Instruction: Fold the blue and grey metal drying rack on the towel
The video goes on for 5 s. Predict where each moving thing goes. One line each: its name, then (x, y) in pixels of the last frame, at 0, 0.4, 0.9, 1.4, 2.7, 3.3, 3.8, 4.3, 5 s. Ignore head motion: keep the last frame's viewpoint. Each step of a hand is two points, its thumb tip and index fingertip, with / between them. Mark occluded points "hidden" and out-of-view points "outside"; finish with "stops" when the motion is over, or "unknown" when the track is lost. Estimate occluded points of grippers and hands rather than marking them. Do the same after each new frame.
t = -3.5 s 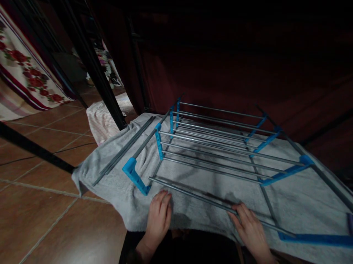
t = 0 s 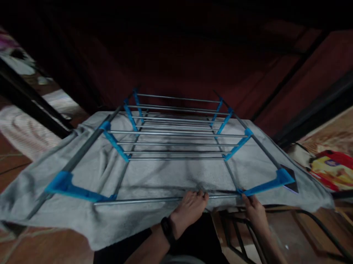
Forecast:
grey metal rod: (174, 199) (175, 201) (176, 200) (180, 201) (180, 207) (187, 204) stops
left hand: (199, 203)/(206, 197) (202, 203)/(205, 200) (201, 203)/(205, 200) (197, 205)/(203, 201) (164, 213)/(167, 211) (166, 208)/(169, 208) (165, 207)/(169, 205) (166, 209)/(168, 206) (166, 212)/(168, 205)
right hand: (243, 196)/(241, 195) (243, 198)/(244, 195) (242, 197)/(243, 194) (227, 209)/(228, 202) (214, 210)/(209, 205) (224, 213)/(215, 210) (220, 210)/(212, 206) (216, 208)/(211, 203) (215, 207)/(212, 200)

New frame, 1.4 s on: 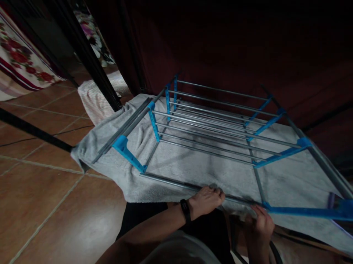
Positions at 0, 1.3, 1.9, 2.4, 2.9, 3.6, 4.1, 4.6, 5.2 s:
grey metal rod: (199, 189) (198, 195) (205, 194) (205, 192) (205, 192) (206, 193) (204, 191) (203, 192) (196, 187)
left hand: (216, 199)/(222, 197) (184, 194)/(186, 193) (186, 190)/(188, 191) (185, 189)/(188, 189) (186, 191)/(188, 189) (185, 194)/(188, 189) (191, 192)/(193, 190) (196, 193)/(198, 191) (203, 195)/(210, 192)
right hand: (247, 216)/(249, 209) (232, 210)/(227, 204) (242, 217)/(232, 210) (238, 213)/(230, 206) (235, 210)/(230, 203) (235, 208)/(233, 200) (233, 207)/(229, 201) (231, 205)/(228, 199) (228, 201)/(224, 196)

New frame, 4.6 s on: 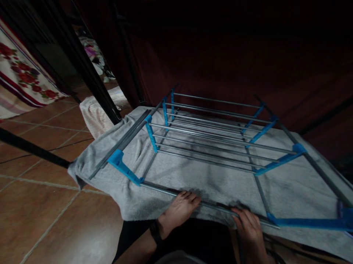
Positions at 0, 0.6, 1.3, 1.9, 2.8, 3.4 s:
grey metal rod: (205, 205) (198, 200) (198, 199) (197, 197) stops
left hand: (197, 206)/(199, 204) (205, 208)/(212, 204) (226, 212)/(232, 207) (227, 212)/(233, 211) (225, 208)/(233, 205) (226, 209)/(232, 206)
right hand: (235, 219)/(232, 212) (232, 215)/(228, 209) (246, 221)/(244, 211) (274, 221)/(271, 219) (274, 224)/(269, 216) (273, 225)/(269, 217)

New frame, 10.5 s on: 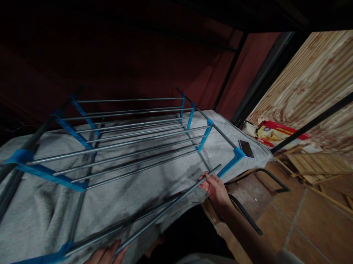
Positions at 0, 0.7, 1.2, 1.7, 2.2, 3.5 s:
grey metal rod: (163, 213) (160, 214) (158, 215) (158, 214) (161, 210) (159, 204)

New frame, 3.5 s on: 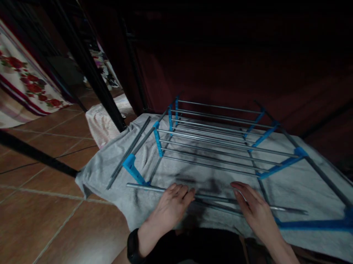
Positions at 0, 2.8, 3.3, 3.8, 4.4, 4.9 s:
grey metal rod: (212, 198) hidden hidden (223, 193) (219, 192) (211, 190)
right hand: (236, 195)/(229, 187) (323, 225)/(341, 212) (339, 223)/outside (340, 226)/outside (339, 230)/outside (349, 231)/outside

